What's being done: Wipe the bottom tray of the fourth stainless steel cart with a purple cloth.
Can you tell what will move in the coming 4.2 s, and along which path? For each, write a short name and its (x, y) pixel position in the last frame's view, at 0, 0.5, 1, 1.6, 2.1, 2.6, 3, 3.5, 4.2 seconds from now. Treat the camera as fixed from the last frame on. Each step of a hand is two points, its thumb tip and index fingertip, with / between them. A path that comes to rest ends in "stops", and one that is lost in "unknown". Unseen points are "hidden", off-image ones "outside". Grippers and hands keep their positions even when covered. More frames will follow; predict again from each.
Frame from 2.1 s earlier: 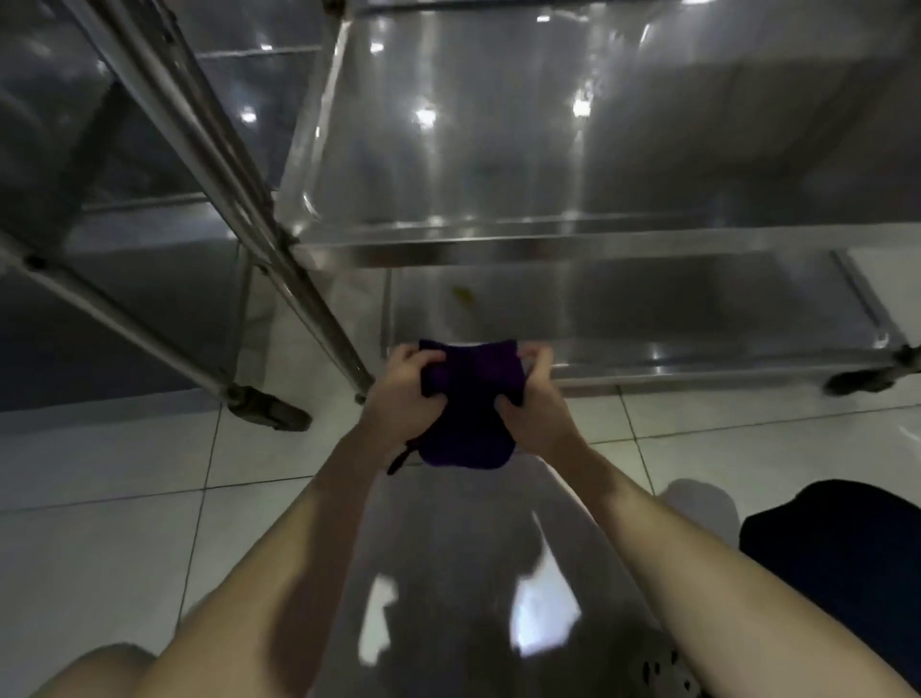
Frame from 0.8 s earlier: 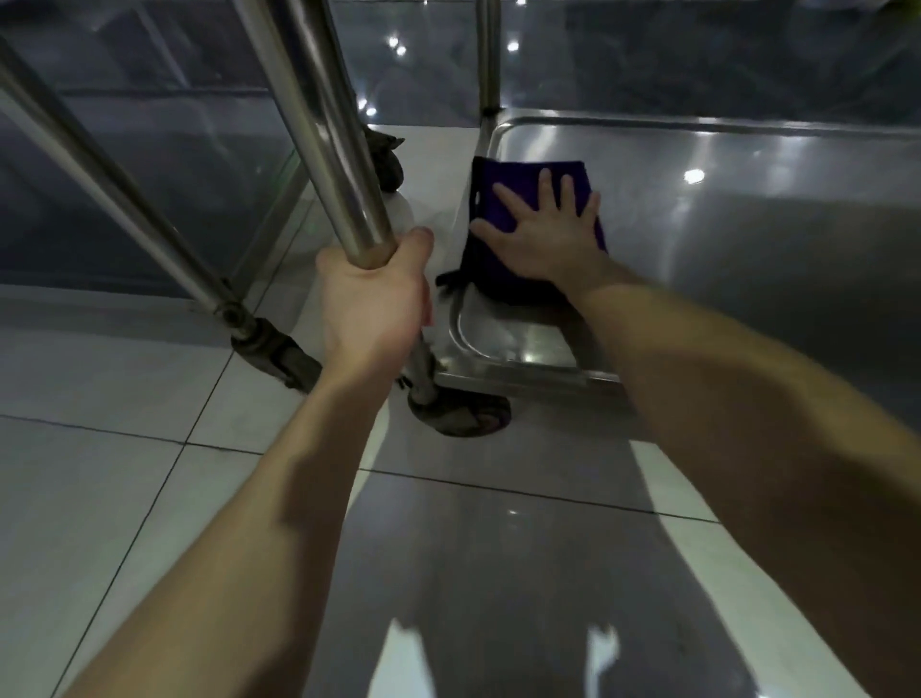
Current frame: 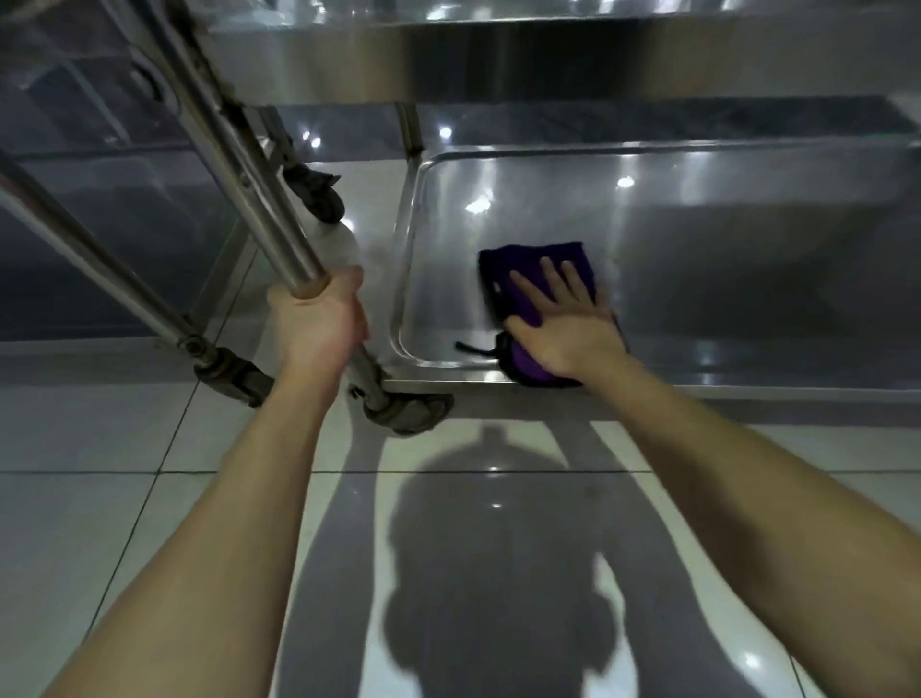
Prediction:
purple cloth: (544, 311) (547, 227) (521, 322) (669, 319) (640, 316) (676, 303) (602, 224) (572, 297) (742, 280)
left hand: (354, 271)/(356, 298) (371, 276)/(370, 312) (369, 272)/(378, 307) (536, 299)/(520, 304) (433, 279)/(395, 272) (456, 282)/(410, 270) (523, 337)/(426, 265) (514, 359)/(415, 268) (666, 384)/(604, 280)
right hand: (510, 318)/(516, 270) (493, 222)/(522, 193) (490, 340)/(482, 291) (618, 322)/(632, 275) (580, 312)/(600, 270) (638, 301)/(644, 261) (557, 221)/(570, 190) (538, 308)/(529, 266) (710, 275)/(719, 235)

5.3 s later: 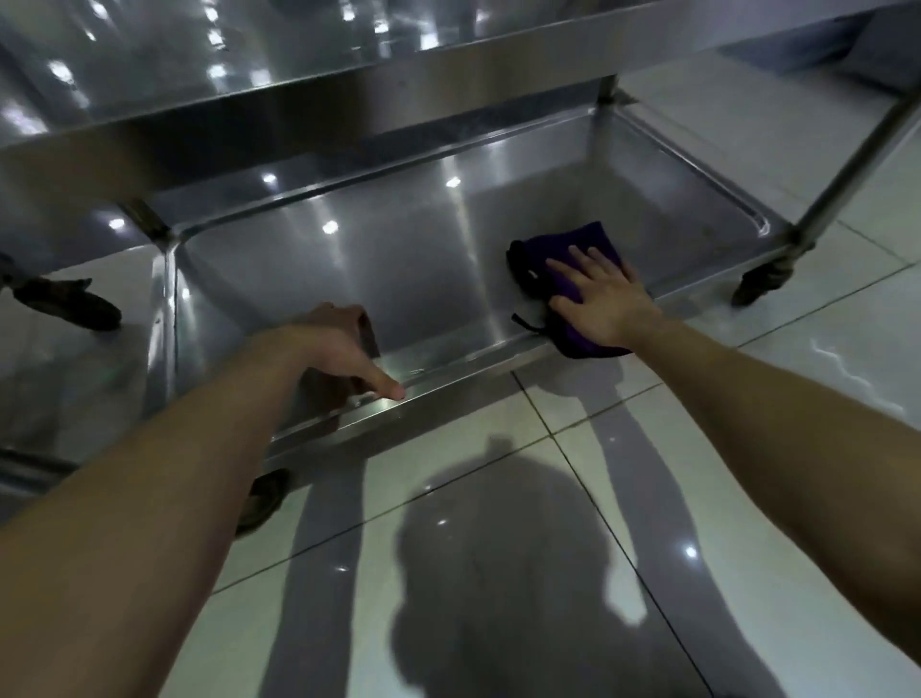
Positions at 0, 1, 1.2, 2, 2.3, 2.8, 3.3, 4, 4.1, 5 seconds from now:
purple cloth: (578, 288) (710, 231) (624, 241) (516, 197) (554, 237) (686, 194) (563, 204) (662, 182) (626, 178) (618, 269)
left hand: (425, 394)/(372, 328) (560, 374)/(506, 309) (559, 373)/(497, 300) (555, 360)/(504, 266) (560, 364)/(508, 276) (561, 360)/(509, 272) (562, 361)/(509, 269) (571, 353)/(506, 267) (568, 350)/(504, 267) (417, 326)/(367, 301)
right hand: (555, 295)/(554, 258) (690, 232)/(692, 204) (588, 242)/(592, 209) (487, 203)/(481, 178) (533, 246)/(516, 216) (648, 192)/(651, 170) (529, 209)/(522, 184) (626, 186)/(627, 161) (589, 182)/(594, 157) (581, 283)/(568, 247)

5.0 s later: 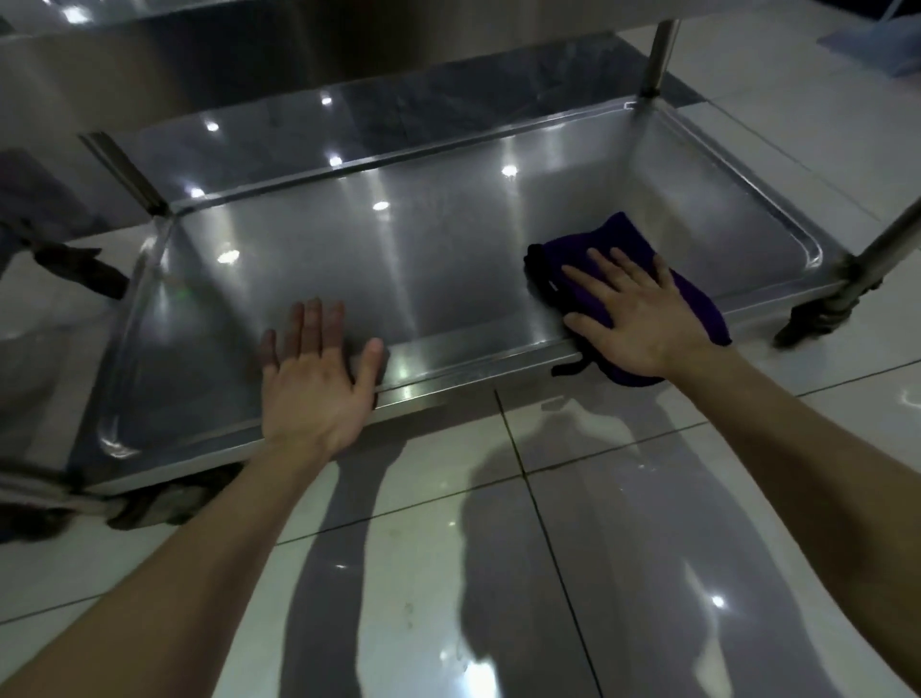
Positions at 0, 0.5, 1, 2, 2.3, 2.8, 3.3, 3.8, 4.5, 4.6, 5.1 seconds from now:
purple cloth: (622, 296) (469, 299) (426, 228) (353, 356) (317, 264) (294, 291) (295, 369) (321, 363) (207, 286) (201, 295) (204, 440)
left hand: (372, 339)/(332, 303) (359, 339)/(327, 302) (355, 336)/(318, 297) (220, 358)/(190, 318) (220, 359)/(193, 317) (207, 354)/(182, 316) (124, 379)/(130, 393) outside (1, 394)/outside outside/(2, 438) (17, 404)/(48, 426)
right hand: (572, 309)/(569, 264) (433, 317)/(422, 274) (381, 241)/(383, 206) (293, 376)/(301, 334) (269, 278)/(268, 249) (250, 308)/(248, 275) (254, 379)/(266, 333) (240, 393)/(259, 331) (137, 293)/(154, 256) (134, 303)/(147, 266) (154, 470)/(128, 430)

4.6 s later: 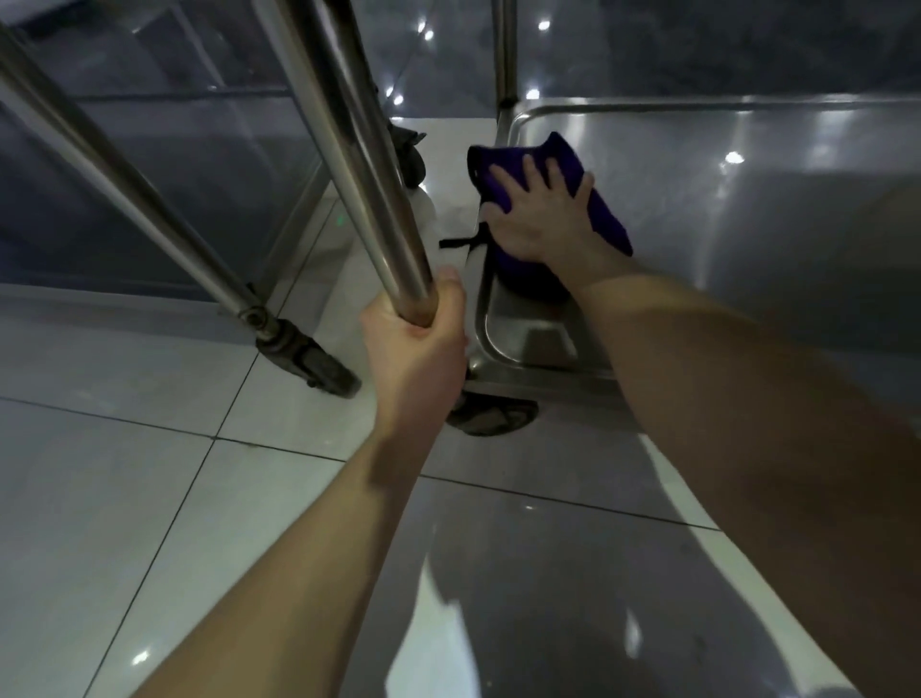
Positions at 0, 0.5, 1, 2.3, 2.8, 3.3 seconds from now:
purple cloth: (544, 216) (578, 384) (855, 517) hidden hidden hidden
left hand: (447, 274)/(448, 319) (457, 287)/(466, 318) (455, 384)/(448, 429) unknown
right hand: (489, 205)/(500, 169) (528, 396)/(504, 344) (733, 424)/(681, 362) unknown

